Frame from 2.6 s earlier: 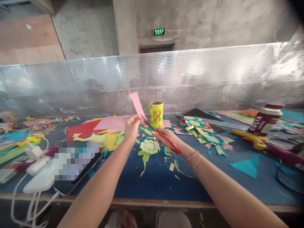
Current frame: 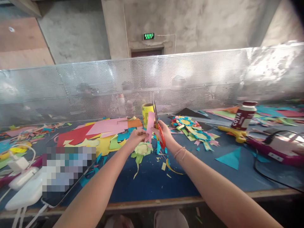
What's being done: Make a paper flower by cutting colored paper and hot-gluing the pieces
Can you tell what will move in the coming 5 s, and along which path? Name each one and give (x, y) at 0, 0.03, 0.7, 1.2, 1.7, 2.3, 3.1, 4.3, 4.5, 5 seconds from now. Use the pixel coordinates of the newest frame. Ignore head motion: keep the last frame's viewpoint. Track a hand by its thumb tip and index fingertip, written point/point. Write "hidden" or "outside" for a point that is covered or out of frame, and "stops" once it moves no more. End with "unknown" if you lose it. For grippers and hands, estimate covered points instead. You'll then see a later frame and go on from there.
pink paper strip: (150, 126) (150, 126) (150, 132) (154, 127) (153, 127) (152, 128) (153, 138) (149, 146) (149, 151) (151, 152)
light green paper flower: (143, 150) (143, 150) (142, 151) (142, 143) (134, 123) (135, 123) (137, 129) (141, 135) stops
left hand: (151, 135)/(149, 136) (151, 135)/(149, 136) (142, 151)/(138, 144) (143, 144)/(139, 136) (134, 125)/(132, 123) (133, 124)/(129, 122) (137, 126)/(136, 122) (142, 130)/(142, 127) (143, 130)/(142, 128) (143, 127)/(141, 124)
right hand: (149, 127)/(153, 125) (150, 127)/(153, 125) (149, 132)/(153, 127) (155, 128)/(156, 124) (155, 128)/(157, 124) (153, 129)/(155, 123) (149, 136)/(148, 131) (145, 136)/(151, 130) (146, 140)/(148, 133) (144, 137)/(146, 131)

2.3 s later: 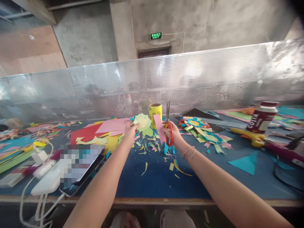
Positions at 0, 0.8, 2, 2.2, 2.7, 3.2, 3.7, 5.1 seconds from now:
pink paper strip: (160, 128) (160, 138) (157, 145) (157, 151) (158, 151) (156, 139) (158, 144) (158, 144)
red and yellow scissors: (169, 125) (161, 130) (163, 130) (163, 131) (163, 131) (172, 124) (168, 126) (168, 126)
light green paper flower: (143, 123) (145, 129) (149, 134) (150, 134) (150, 134) (158, 121) (154, 122) (153, 123)
left hand: (141, 123)/(137, 121) (145, 126)/(143, 122) (149, 129)/(149, 127) (151, 129)/(150, 128) (151, 127)/(149, 124) (154, 131)/(155, 128) (156, 130)/(156, 126) (154, 128)/(154, 126)
right hand: (161, 129)/(163, 124) (156, 136)/(155, 130) (153, 136)/(159, 130) (154, 139)/(155, 133) (152, 136)/(153, 131) (160, 124)/(162, 121) (156, 128)/(156, 122) (156, 128)/(158, 122)

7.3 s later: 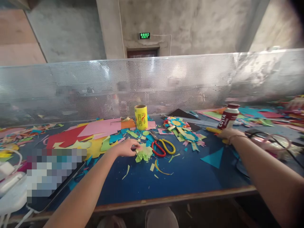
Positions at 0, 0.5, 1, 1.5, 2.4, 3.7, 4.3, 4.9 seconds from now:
pink paper strip: (139, 145) (135, 142) (134, 139) (136, 138) (137, 140) (135, 139) (138, 143) (139, 136)
yellow hot glue gun: hidden hidden (197, 120) (158, 131) (158, 132) (167, 129) (186, 134) (189, 137)
left hand: (139, 152)/(142, 151) (132, 143)/(137, 142) (133, 139)/(135, 139) (135, 137)/(136, 136) (137, 138)/(139, 138) (135, 136)/(137, 137) (137, 142)/(139, 144) (136, 139)/(137, 140)

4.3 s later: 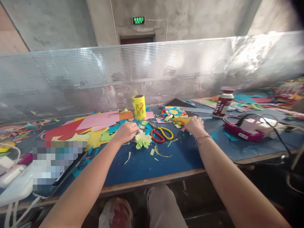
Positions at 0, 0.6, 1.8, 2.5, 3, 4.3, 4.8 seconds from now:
pink paper strip: (138, 131) (138, 125) (136, 133) (135, 134) stops
left hand: (137, 130)/(139, 132) (136, 127)/(137, 129) (137, 134)/(135, 130) (131, 129)/(130, 133) (131, 129)/(130, 133) (133, 133)/(131, 134) (132, 133)/(131, 134)
right hand: (185, 123)/(189, 118) (138, 125)/(137, 125) (136, 132)/(135, 134) (135, 133)/(134, 133) (138, 135)/(135, 134) (141, 134)/(139, 137) (141, 135)/(140, 138)

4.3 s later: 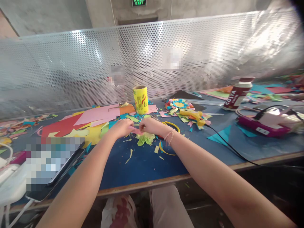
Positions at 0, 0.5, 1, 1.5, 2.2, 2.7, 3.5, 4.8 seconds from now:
light green paper flower: (146, 138) (146, 138) (146, 138) (146, 138) (146, 138) (146, 138) (146, 137) (139, 120)
left hand: (134, 128)/(132, 129) (133, 128)/(132, 129) (134, 128)/(132, 130) (136, 129)/(140, 133) (136, 131)/(139, 135) (133, 131)/(137, 132) (130, 135)/(137, 131) (134, 130)/(138, 122)
right hand: (144, 130)/(141, 132) (144, 131)/(142, 134) (145, 130)/(143, 133) (146, 127)/(144, 131) (145, 131)/(143, 134) (144, 130)/(143, 133) (161, 114)/(162, 113) unknown

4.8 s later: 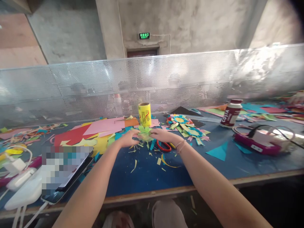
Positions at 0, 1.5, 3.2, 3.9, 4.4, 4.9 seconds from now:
pink paper strip: hidden hidden (144, 133) (145, 133) (147, 133) (147, 140)
light green paper flower: (144, 133) (141, 119) (144, 120) (145, 118) (147, 119) (142, 121)
left hand: (138, 142)/(142, 134) (142, 124)/(141, 123) unknown

